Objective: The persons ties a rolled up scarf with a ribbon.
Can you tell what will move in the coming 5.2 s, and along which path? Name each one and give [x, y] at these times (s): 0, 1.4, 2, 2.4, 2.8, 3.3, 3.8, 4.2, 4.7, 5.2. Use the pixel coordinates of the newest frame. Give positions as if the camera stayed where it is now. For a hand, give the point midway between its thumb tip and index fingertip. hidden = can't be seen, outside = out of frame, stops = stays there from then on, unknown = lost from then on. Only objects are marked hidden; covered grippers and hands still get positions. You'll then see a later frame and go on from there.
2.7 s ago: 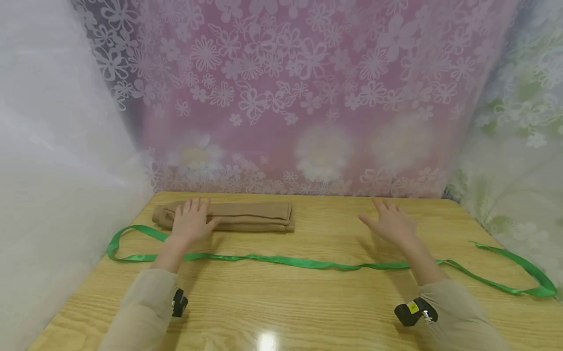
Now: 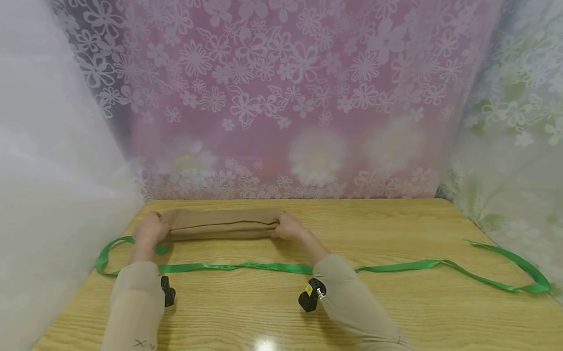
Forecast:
rolled tan scarf: [220, 223] [239, 221] [252, 218] [260, 216] [270, 215] [280, 215] [289, 218] [300, 221] [313, 230] [319, 238]
right hand: [277, 227] [301, 210] [315, 208] [322, 207] [331, 207] [342, 208] [352, 212] [363, 216] [376, 230] [383, 244]

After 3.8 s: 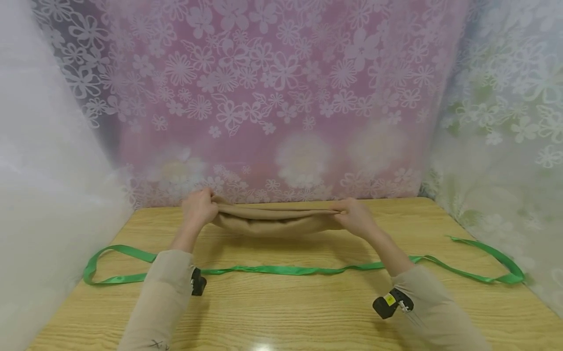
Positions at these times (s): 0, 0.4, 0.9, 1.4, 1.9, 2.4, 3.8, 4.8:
rolled tan scarf: [275, 220] [287, 223] [300, 231] [305, 238] [301, 252] [293, 257] [294, 256] [301, 262]
left hand: [219, 198] [230, 197] [241, 201] [250, 202] [254, 202] [256, 200] [289, 192] [301, 198]
right hand: [336, 212] [346, 216] [358, 229] [364, 242] [357, 262] [345, 274] [329, 301] [311, 314]

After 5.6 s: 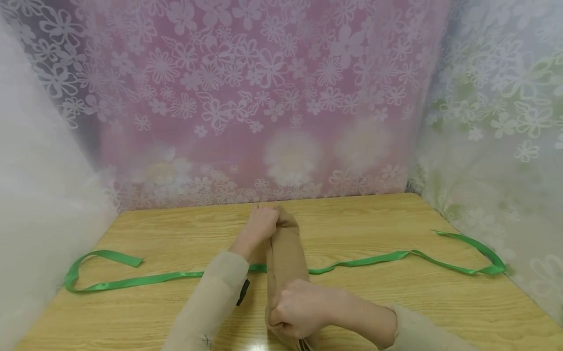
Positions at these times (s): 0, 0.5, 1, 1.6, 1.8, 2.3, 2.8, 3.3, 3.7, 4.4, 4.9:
left hand: [279, 222] [281, 224] [283, 219] [275, 209] [269, 210] [252, 221] [257, 242] [258, 266] [258, 272] [260, 271] [262, 271]
right hand: [292, 322] [292, 333] [295, 341] [298, 336] [299, 320] [311, 283] [326, 263] [330, 274] [328, 272] [328, 265] [328, 263]

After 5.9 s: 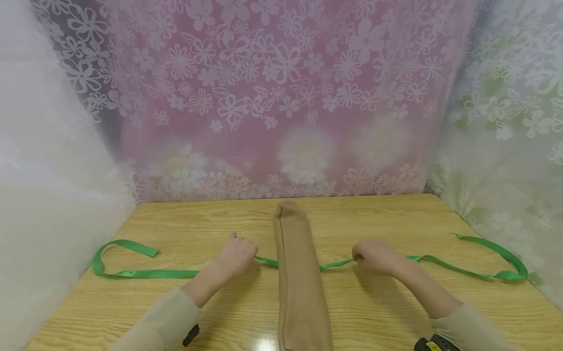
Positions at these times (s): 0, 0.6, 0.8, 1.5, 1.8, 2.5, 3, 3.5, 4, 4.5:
left hand: [254, 257] [241, 250] [237, 248] [225, 248] [215, 249] [208, 250] [214, 248] [204, 260] [203, 251] [224, 232]
right hand: [364, 263] [385, 259] [390, 259] [410, 253] [416, 251] [416, 245] [416, 246] [416, 244] [415, 244] [409, 230]

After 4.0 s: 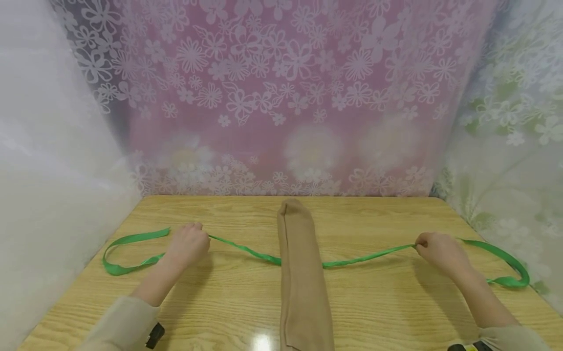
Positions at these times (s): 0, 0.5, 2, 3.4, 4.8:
green satin ribbon: [277, 261] [281, 255] [280, 249] [284, 238] [284, 234]
left hand: [207, 245] [229, 227] [263, 195] [288, 195] [304, 190]
right hand: [420, 247] [415, 232] [379, 192] [326, 189] [310, 210]

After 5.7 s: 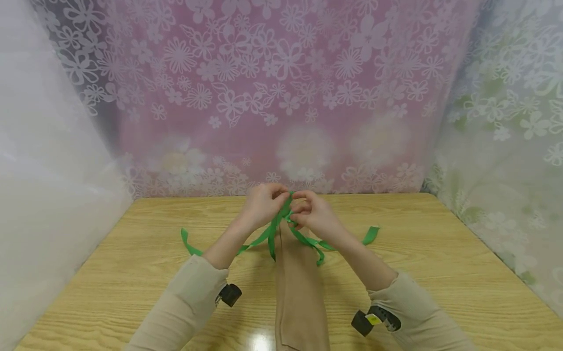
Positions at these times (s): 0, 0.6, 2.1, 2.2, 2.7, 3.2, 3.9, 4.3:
green satin ribbon: [274, 232] [281, 224] [290, 229] [290, 229] [296, 232] [297, 236] stops
left hand: [296, 195] [302, 198] [293, 202] [291, 202] [278, 192] [262, 193] [246, 199] [236, 194]
right hand: [296, 207] [297, 201] [307, 202] [308, 202] [318, 204] [335, 208] [357, 221] [366, 223]

